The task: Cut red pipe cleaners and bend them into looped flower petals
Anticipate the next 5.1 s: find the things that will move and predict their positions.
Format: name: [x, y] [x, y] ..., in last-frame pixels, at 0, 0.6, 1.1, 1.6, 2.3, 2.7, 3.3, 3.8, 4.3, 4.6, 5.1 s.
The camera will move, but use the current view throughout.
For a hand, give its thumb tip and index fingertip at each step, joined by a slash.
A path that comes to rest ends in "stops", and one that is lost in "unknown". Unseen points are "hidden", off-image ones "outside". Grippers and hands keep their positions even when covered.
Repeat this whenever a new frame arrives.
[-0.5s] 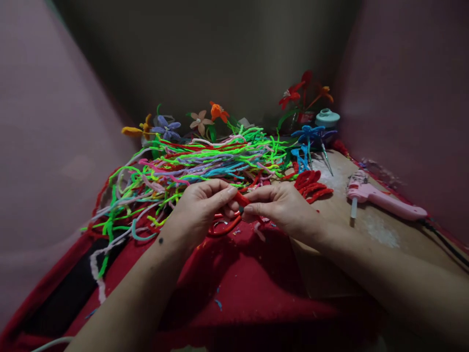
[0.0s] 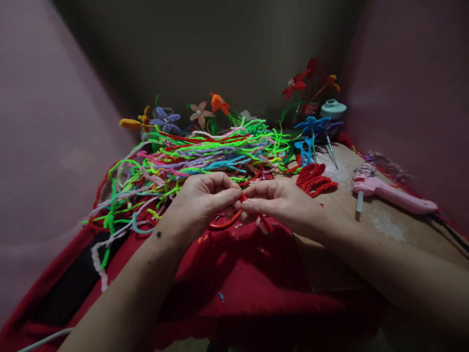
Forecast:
red pipe cleaner: [242, 198] [246, 187] [248, 190] [246, 200] [261, 176] [264, 174] [274, 168] [260, 181] [256, 177] [257, 177] [250, 183]
left hand: [245, 191]/[241, 198] [245, 193]/[243, 192] [249, 189]/[242, 191] [246, 187]/[244, 190] [265, 194]/[258, 208] [262, 197]/[257, 211] [251, 198]/[258, 193] [254, 206]/[266, 204] [250, 196]/[257, 188] [249, 194]/[261, 191] [254, 192]/[249, 198]
right hand: [240, 208]/[237, 208] [249, 194]/[247, 204] [244, 200]/[242, 208] [242, 207]/[245, 217] [255, 180]/[255, 182] [255, 178]/[261, 178] [270, 163]/[272, 158] [259, 185]/[263, 180] [256, 193]/[257, 191] [255, 192]/[261, 190] [251, 198]/[252, 200]

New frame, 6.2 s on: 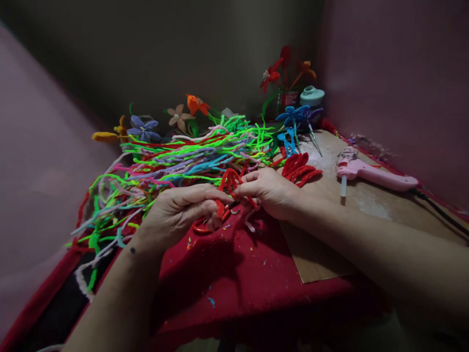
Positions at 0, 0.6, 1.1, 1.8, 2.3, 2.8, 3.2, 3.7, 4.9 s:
red pipe cleaner: [230, 183] [232, 183] [233, 180] [236, 177] [232, 184] [232, 187] [237, 179] [239, 184] [239, 191]
left hand: [221, 202]/[233, 200] [219, 194]/[219, 196] [224, 200]/[222, 201] [231, 203]/[234, 201] [230, 201]/[225, 193] [238, 210]/[233, 186] [240, 204]/[238, 183] [236, 215]/[238, 184] [234, 202]/[233, 205]
right hand: [236, 196]/[244, 198] [235, 200]/[242, 201] [240, 199]/[241, 198] [232, 190]/[235, 195] [230, 193]/[229, 198] [227, 197]/[228, 204] [231, 189]/[233, 190] [235, 190]/[235, 190] [233, 176]/[241, 192]

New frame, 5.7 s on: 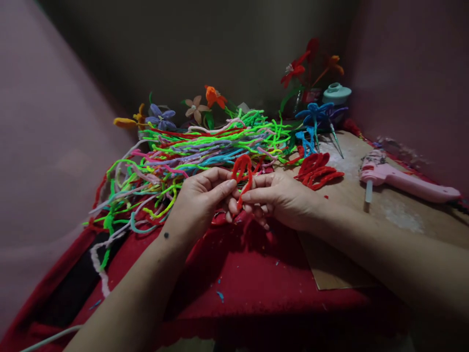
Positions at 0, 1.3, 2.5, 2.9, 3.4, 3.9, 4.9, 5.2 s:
red pipe cleaner: [243, 174] [245, 169] [256, 182] [256, 185] [249, 174] [248, 177] [241, 184] [239, 182]
left hand: [241, 183]/[238, 183] [249, 188]/[249, 180] [254, 193]/[246, 201] [255, 193]/[251, 194] [247, 185]/[241, 183] [248, 190]/[248, 192] [248, 191]/[248, 187] [247, 187]/[244, 191]
right hand: [243, 198]/[245, 201] [247, 172]/[259, 192] [254, 161]/[259, 181] [252, 167]/[254, 180] [251, 181]/[254, 187] [251, 189]/[254, 193] [247, 197]/[247, 199] [247, 197]/[247, 193]

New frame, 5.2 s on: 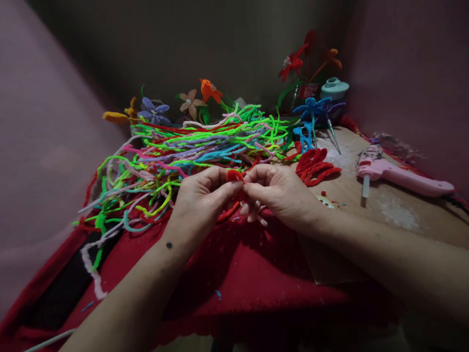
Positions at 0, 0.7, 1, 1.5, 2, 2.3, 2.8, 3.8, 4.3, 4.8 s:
red pipe cleaner: [235, 178] [238, 181] [237, 181] [237, 190] [237, 191] [238, 194] [238, 188] [233, 192] [226, 188] [229, 164]
left hand: [244, 183]/[241, 187] [247, 187]/[244, 194] [245, 186]/[241, 188] [237, 179]/[235, 187] [241, 183]/[241, 185] [238, 181]/[238, 185] [238, 175]/[239, 184] [238, 179]/[233, 190] [229, 174]/[229, 181] [221, 166]/[219, 179]
right hand: [244, 193]/[244, 189] [246, 198]/[247, 198] [243, 199]/[242, 203] [237, 203]/[244, 211] [238, 203]/[243, 212] [237, 204]/[244, 212] [235, 196]/[242, 208] [231, 205]/[243, 215] [225, 205]/[239, 216] [224, 174]/[236, 187]

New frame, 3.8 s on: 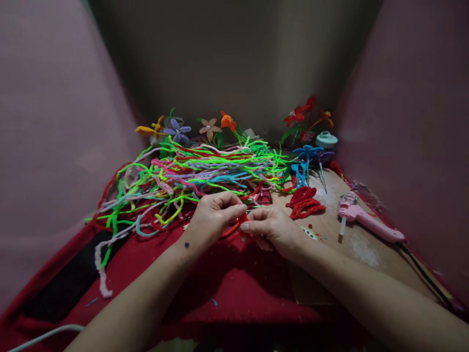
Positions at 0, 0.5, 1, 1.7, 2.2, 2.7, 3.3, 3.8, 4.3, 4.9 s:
red pipe cleaner: [243, 217] [239, 214] [243, 195] [254, 189] [255, 194] [257, 192] [244, 202] [241, 218] [242, 216] [246, 209]
left hand: [248, 207]/[243, 215] [245, 205]/[241, 208] [238, 197]/[233, 204] [232, 189]/[231, 196] [259, 207]/[257, 214] [234, 203]/[236, 200] [248, 203]/[246, 203] [247, 203]/[241, 213] [244, 202]/[241, 210] [247, 199]/[244, 206]
right hand: [240, 227]/[248, 236] [237, 227]/[246, 237] [239, 202]/[245, 213] [248, 189]/[251, 195] [248, 198]/[251, 203] [253, 195]/[259, 204] [242, 214]/[247, 221] [240, 216]/[246, 229] [238, 221]/[245, 232] [242, 213]/[249, 223]

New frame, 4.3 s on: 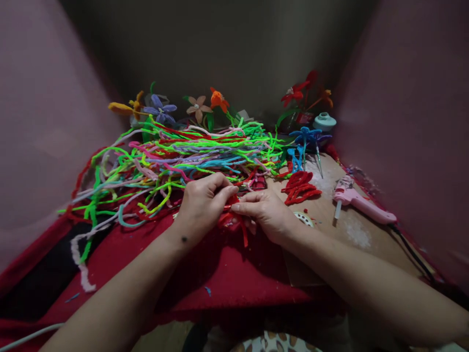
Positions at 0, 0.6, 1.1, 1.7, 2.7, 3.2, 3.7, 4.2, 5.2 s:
red pipe cleaner: [234, 202] [240, 195] [242, 189] [240, 189] [240, 187] [243, 190] stops
left hand: [237, 188]/[234, 196] [240, 184]/[237, 192] [245, 198]/[240, 195] [238, 194]/[235, 196] [242, 200]/[240, 200] [242, 204]/[239, 207] [239, 204]/[237, 208] [238, 205]/[236, 211] [238, 206]/[240, 201]
right hand: [231, 208]/[238, 219] [235, 199]/[243, 210] [242, 192]/[244, 201] [241, 195]/[245, 208] [242, 194]/[239, 194] [241, 195]/[243, 195] [239, 195]/[238, 196] [237, 197]/[238, 198] [241, 200]/[243, 196]

